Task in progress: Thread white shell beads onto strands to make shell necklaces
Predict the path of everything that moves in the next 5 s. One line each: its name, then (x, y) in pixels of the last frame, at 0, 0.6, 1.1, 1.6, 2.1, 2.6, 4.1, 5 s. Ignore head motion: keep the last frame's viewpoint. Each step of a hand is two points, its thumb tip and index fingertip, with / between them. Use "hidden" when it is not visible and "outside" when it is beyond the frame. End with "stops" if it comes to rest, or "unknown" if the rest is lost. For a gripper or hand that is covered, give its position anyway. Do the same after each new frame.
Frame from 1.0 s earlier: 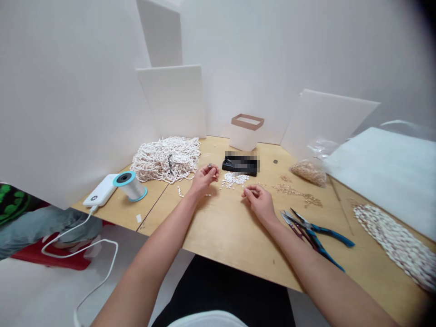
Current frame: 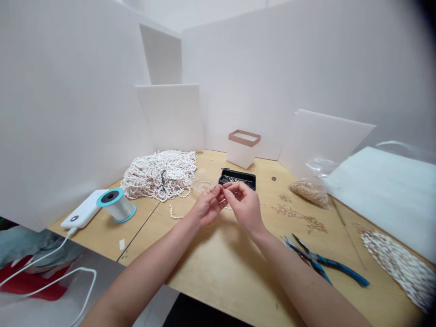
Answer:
left hand: (220, 188)/(222, 188) (231, 179)/(232, 181) (230, 180)/(230, 183) (230, 181)/(230, 182) (229, 181)/(231, 182) (229, 182)/(230, 183) (228, 182)/(230, 184) (231, 184)/(233, 183)
right hand: (226, 191)/(227, 193) (236, 187)/(238, 190) stops

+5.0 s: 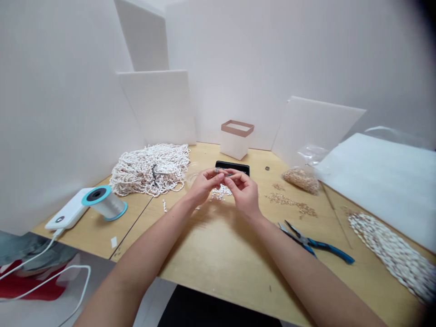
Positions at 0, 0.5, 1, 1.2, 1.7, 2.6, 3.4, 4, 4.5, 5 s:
short strand of white shell beads: (166, 209) (194, 211) (194, 212) (191, 212) (199, 213) (194, 211) stops
left hand: (224, 176)/(226, 174) (225, 175)/(222, 178) (222, 173)/(223, 175) (223, 179)/(223, 181) (210, 197)/(213, 200) (219, 173)/(217, 168) (221, 176)/(220, 169) (218, 173)/(217, 167) (218, 172)/(216, 165) (221, 176)/(220, 168)
right hand: (227, 180)/(227, 182) (226, 181)/(227, 179) (232, 173)/(232, 174) (252, 164)/(252, 166) (262, 165)/(264, 165) (223, 179)/(224, 183) stops

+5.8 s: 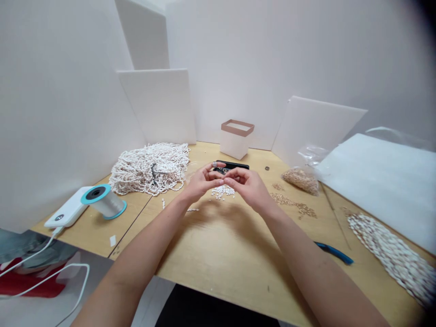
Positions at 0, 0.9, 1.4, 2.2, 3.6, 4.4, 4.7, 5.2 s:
short strand of white shell beads: (192, 210) (194, 208) (196, 229) (198, 224) (203, 226) stops
left hand: (225, 183)/(225, 166) (206, 185)/(210, 181) (208, 206)/(215, 202) unknown
right hand: (224, 179)/(225, 180) (302, 146)/(312, 155) (276, 157)/(278, 149) (272, 157)/(270, 156) (226, 174)/(228, 178) stops

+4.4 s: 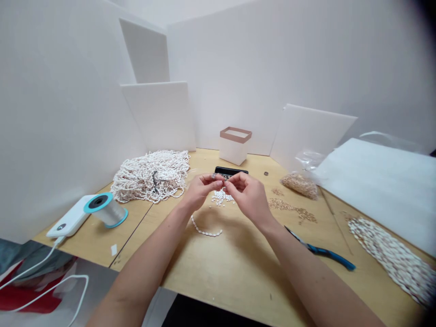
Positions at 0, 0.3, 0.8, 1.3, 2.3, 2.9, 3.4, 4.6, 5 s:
left hand: (222, 184)/(223, 180) (222, 184)/(223, 180) (223, 185)/(224, 181) (222, 183)/(223, 180) (224, 182)/(223, 183) (223, 182)/(223, 182) (212, 197)/(213, 198) (221, 186)/(219, 182) (221, 185)/(219, 182)
right hand: (227, 183)/(228, 186) (227, 183)/(228, 187) (225, 183)/(227, 187) (223, 183)/(222, 185) (224, 186)/(223, 186) (231, 182)/(231, 183) (252, 169)/(250, 170) (222, 186)/(222, 190) (222, 186)/(222, 191)

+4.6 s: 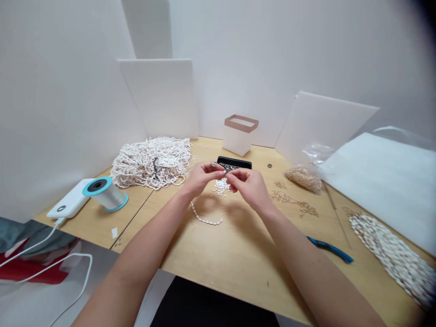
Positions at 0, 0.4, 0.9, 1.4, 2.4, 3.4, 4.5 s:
short strand of white shell beads: (204, 221) (204, 221) (203, 221) (203, 220) (204, 221) (204, 220) (196, 202)
left hand: (225, 175)/(223, 171) (225, 174)/(222, 171) (226, 177)/(224, 172) (224, 176)/(224, 169) (224, 174)/(225, 172) (226, 175)/(227, 173) (211, 176)/(211, 179)
right hand: (226, 175)/(226, 180) (226, 175)/(226, 180) (227, 176)/(226, 181) (226, 176)/(225, 179) (226, 175)/(225, 177) (226, 174)/(229, 176) (309, 143)/(317, 144)

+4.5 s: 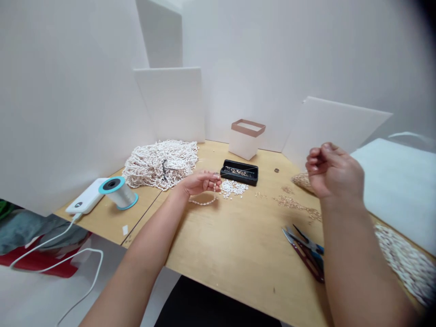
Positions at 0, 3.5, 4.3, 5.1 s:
short strand of white shell beads: (203, 203) (207, 230) (210, 228) (208, 224)
left hand: (219, 178)/(218, 181) (211, 178)/(213, 177) (210, 174)/(210, 174) (226, 170)/(227, 172)
right hand: (318, 148)/(326, 149) (267, 163)/(266, 165) (266, 162)/(265, 165) (236, 173)/(238, 177)

